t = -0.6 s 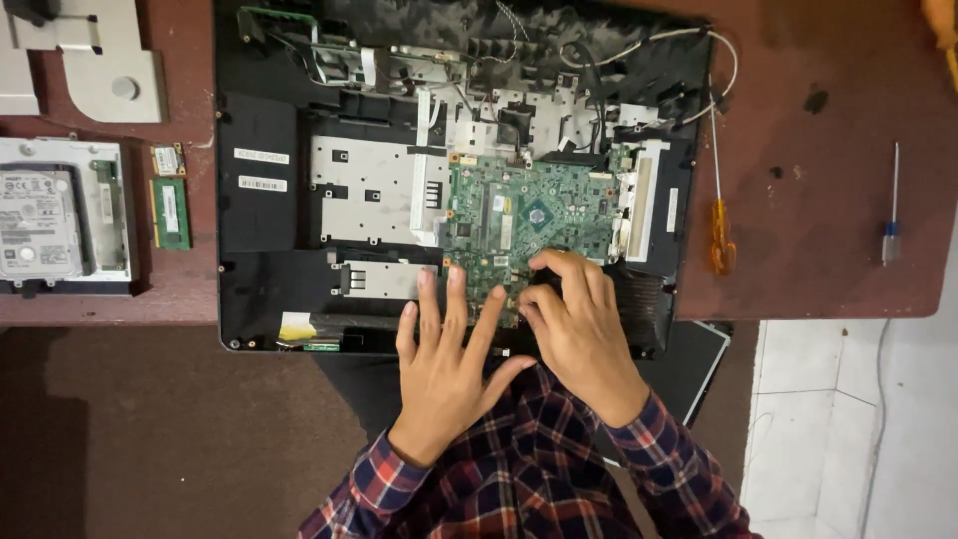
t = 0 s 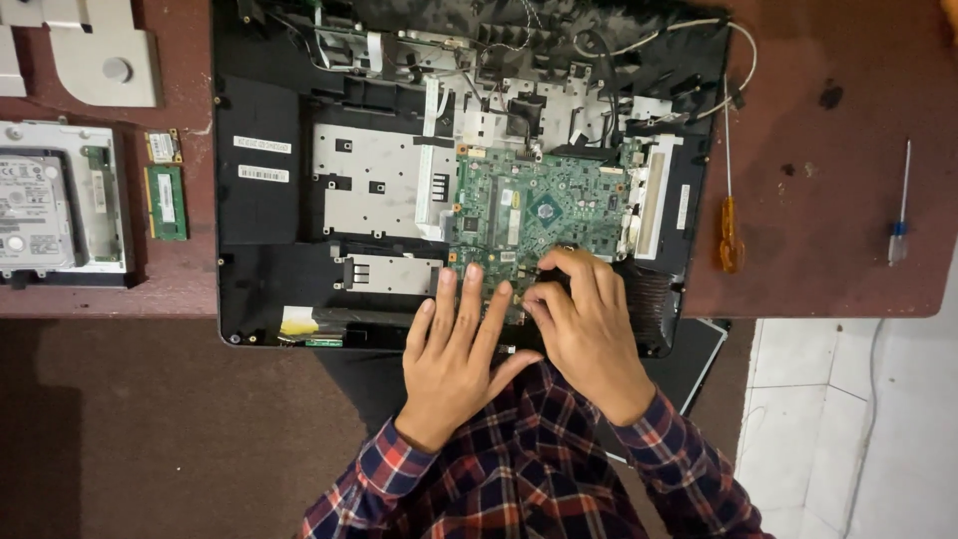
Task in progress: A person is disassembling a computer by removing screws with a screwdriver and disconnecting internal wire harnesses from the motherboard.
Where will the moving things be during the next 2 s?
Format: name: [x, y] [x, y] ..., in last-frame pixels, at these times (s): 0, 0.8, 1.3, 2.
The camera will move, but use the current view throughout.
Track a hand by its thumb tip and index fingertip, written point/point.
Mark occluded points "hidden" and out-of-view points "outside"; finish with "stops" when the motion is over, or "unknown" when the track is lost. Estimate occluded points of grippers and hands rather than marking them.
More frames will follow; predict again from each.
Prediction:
left hand: [541, 348]/[509, 285] [542, 344]/[508, 284] [549, 363]/[513, 285] [502, 331]/[497, 302]

